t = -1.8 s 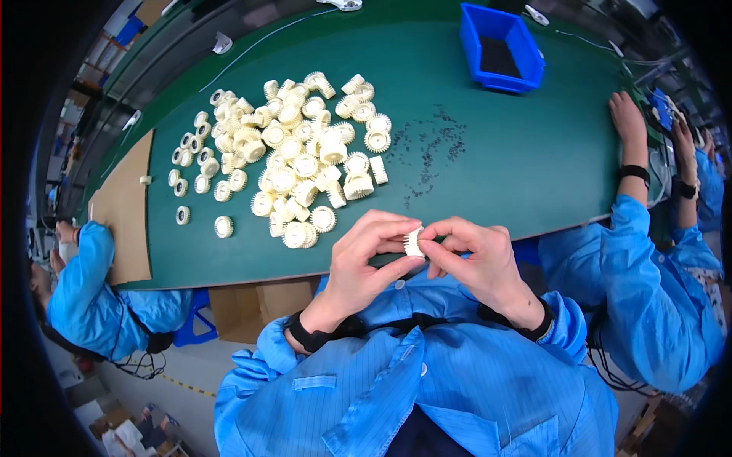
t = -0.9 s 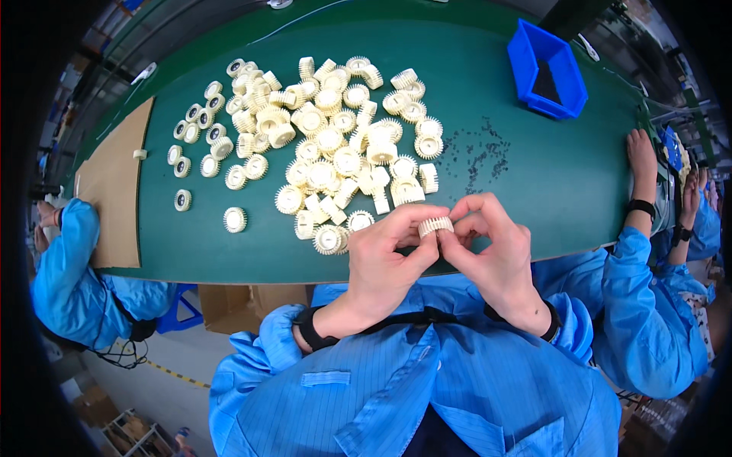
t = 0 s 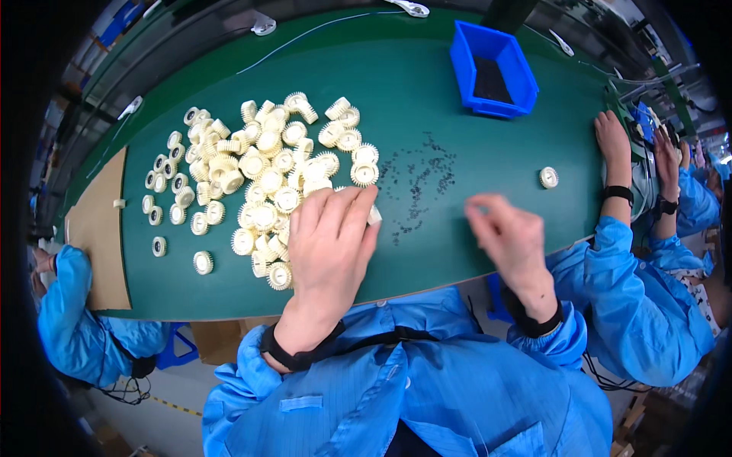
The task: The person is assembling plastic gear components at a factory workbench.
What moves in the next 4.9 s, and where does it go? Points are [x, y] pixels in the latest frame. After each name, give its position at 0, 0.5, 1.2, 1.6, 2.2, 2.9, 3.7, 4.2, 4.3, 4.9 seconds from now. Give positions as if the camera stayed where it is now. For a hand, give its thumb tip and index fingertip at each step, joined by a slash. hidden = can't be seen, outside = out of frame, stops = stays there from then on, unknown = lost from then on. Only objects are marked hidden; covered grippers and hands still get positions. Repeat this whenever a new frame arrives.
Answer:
cream plastic gear: [373, 214] [400, 249] [409, 248] [407, 245] [406, 250] [391, 234] [397, 237] [407, 238] stops
left hand: [365, 228]/[372, 191] [403, 266]/[405, 224] [408, 265]/[406, 229] [407, 263]/[403, 228] [411, 265]/[409, 224] [389, 250]/[400, 211] [399, 255]/[393, 218] [409, 253]/[407, 220] [407, 252]/[408, 215] [410, 251]/[413, 216]
right hand: [485, 207]/[491, 199] [444, 213]/[444, 209] [450, 215]/[451, 209] [435, 224]/[438, 219] [434, 234]/[432, 230] [423, 246]/[423, 239] [415, 243]/[417, 237] [420, 246]/[420, 240] [421, 247]/[423, 238] [421, 248]/[434, 233]

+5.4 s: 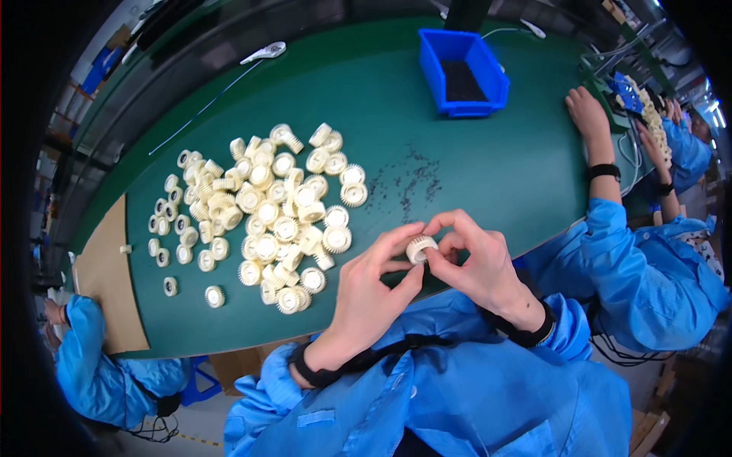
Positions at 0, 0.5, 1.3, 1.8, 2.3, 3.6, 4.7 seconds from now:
cream plastic gear: [421, 249] [533, 162] [533, 162] hidden hidden hidden hidden
cream plastic gear: [336, 239] [336, 239] [336, 239] [336, 239] [336, 239] [398, 227] [392, 275]
left hand: [414, 260]/[412, 226] outside/[68, 294] unknown
right hand: [431, 254]/[434, 231] [519, 192]/[511, 174] [544, 183]/[534, 164] [605, 77]/[591, 62] unknown

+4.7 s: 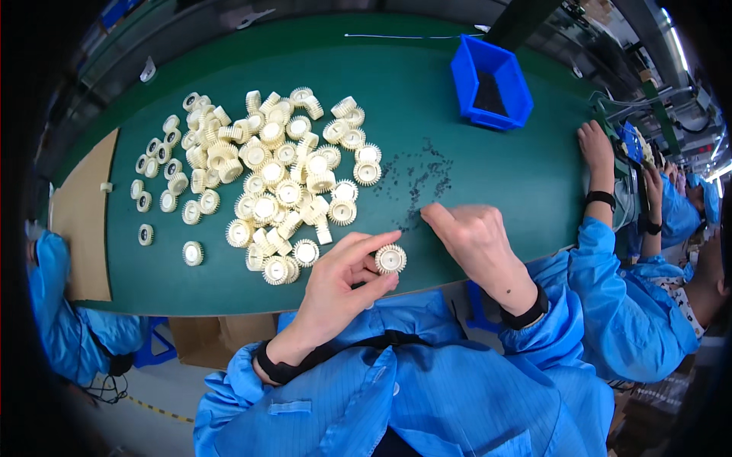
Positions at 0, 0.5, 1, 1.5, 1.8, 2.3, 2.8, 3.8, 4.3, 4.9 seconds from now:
cream plastic gear: [390, 259] [394, 258] [393, 263] [391, 265] [390, 263] [389, 260] [452, 232] [528, 180] stops
cream plastic gear: [324, 231] [324, 231] [324, 231] [324, 231] [324, 231] [324, 231] [324, 231] [323, 230] [341, 246] [402, 252]
left hand: [393, 277]/[399, 236] [402, 274]/[395, 245] [402, 276]/[395, 251] [400, 278]/[394, 251] [395, 276]/[394, 246] [388, 266]/[394, 245] [382, 279]/[384, 243] [320, 247]/[315, 222] [335, 261]/[329, 236] [402, 266]/[396, 235]
right hand: [441, 225]/[440, 220] [416, 246]/[419, 239] [406, 262]/[408, 254] [407, 264]/[408, 259] [403, 272]/[406, 258] [401, 266]/[409, 247] [465, 229]/[469, 217] [437, 239]/[433, 233] [435, 221]/[438, 216] [420, 241]/[416, 244]

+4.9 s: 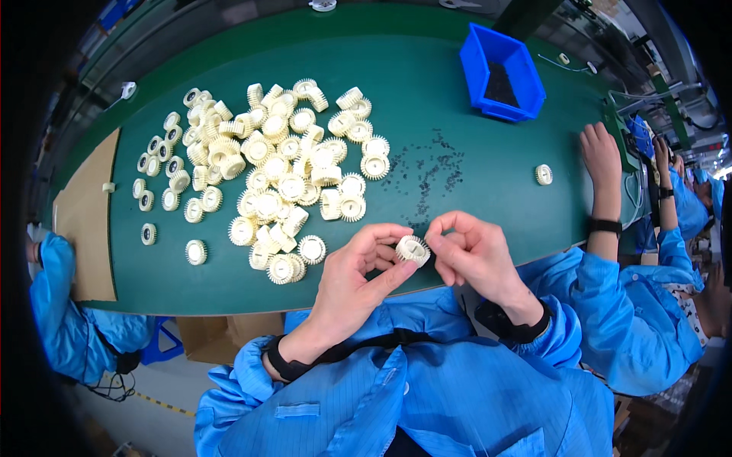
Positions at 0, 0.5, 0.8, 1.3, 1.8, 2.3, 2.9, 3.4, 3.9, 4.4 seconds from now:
cream plastic gear: [413, 250] [408, 252] [410, 253] [404, 258] [401, 247] [402, 250] [511, 190] [543, 177] [543, 177] hidden
cream plastic gear: [352, 207] [352, 207] [352, 207] [352, 207] [352, 207] [352, 207] [352, 207] [355, 206] [376, 229] [410, 253]
left hand: [413, 265]/[407, 232] [414, 266]/[404, 234] [413, 268]/[404, 235] [409, 274]/[407, 241] [401, 258]/[403, 230] [401, 257]/[401, 233] [355, 236]/[362, 202] [346, 225]/[350, 189] [366, 244]/[369, 209] [403, 271]/[407, 224]
right hand: [432, 239]/[428, 241] [422, 249]/[422, 246] [424, 248]/[421, 247] [415, 263]/[418, 255] [414, 254]/[425, 238] [412, 259]/[422, 236] [514, 191]/[515, 180] [456, 205]/[460, 198] [454, 197]/[458, 199] [421, 246]/[424, 235]

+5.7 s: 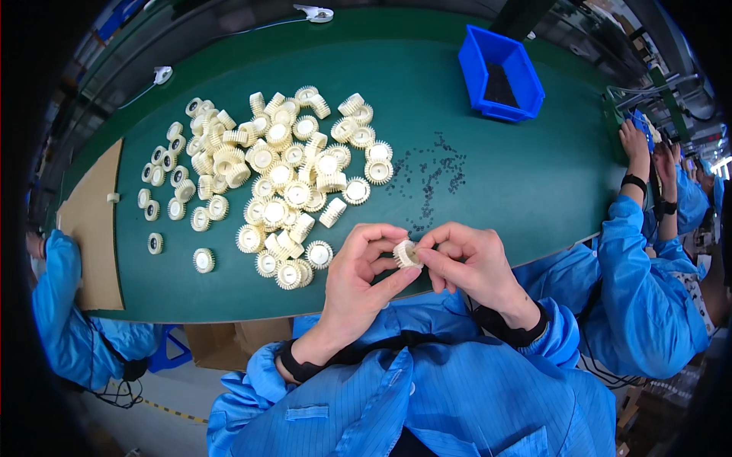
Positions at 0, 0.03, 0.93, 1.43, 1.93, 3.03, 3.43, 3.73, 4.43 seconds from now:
cream plastic gear: [407, 255] [407, 255] [403, 243] [401, 249] [489, 202] hidden hidden hidden hidden
cream plastic gear: [333, 213] [333, 213] [333, 213] [333, 213] hidden [388, 244] [404, 243] stops
left hand: [414, 271]/[400, 233] [414, 272]/[400, 233] [400, 254]/[401, 226] [400, 255]/[400, 236] [353, 244]/[355, 215] [396, 256]/[385, 217] [402, 249]/[403, 222] stops
right hand: [421, 255]/[421, 251] [421, 255]/[421, 253] [415, 251]/[422, 237] [410, 256]/[422, 244] [496, 203]/[501, 195] [458, 200]/[464, 201] [426, 236]/[423, 236] [418, 243]/[418, 235] [414, 243]/[414, 241]

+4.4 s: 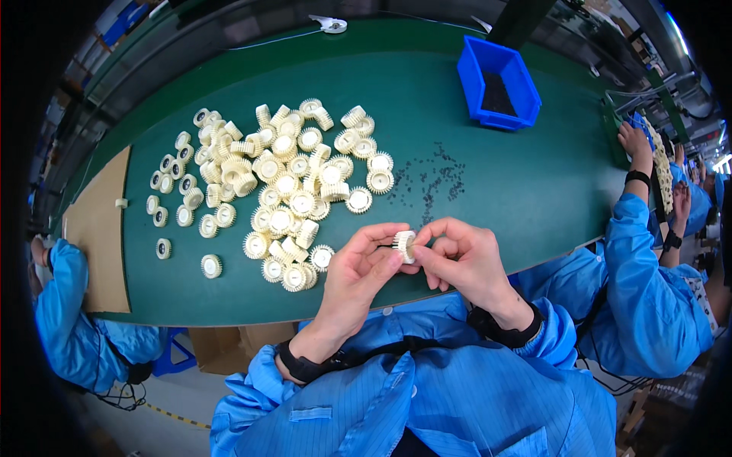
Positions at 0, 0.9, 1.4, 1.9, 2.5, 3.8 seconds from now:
cream plastic gear: [404, 246] [401, 247] [399, 242] [527, 169] [548, 158] hidden
cream plastic gear: [359, 200] [359, 200] [359, 200] [359, 200] [366, 203] [398, 245]
left hand: [398, 253]/[403, 226] [402, 255]/[405, 230] [393, 251]/[393, 226] [346, 223]/[357, 183] [354, 219]/[365, 184] [397, 260]/[395, 230]
right hand: [415, 249]/[416, 247] [412, 253]/[419, 234] [402, 245]/[411, 227] [530, 176]/[532, 168] [464, 195]/[468, 196] [448, 200]/[452, 196]

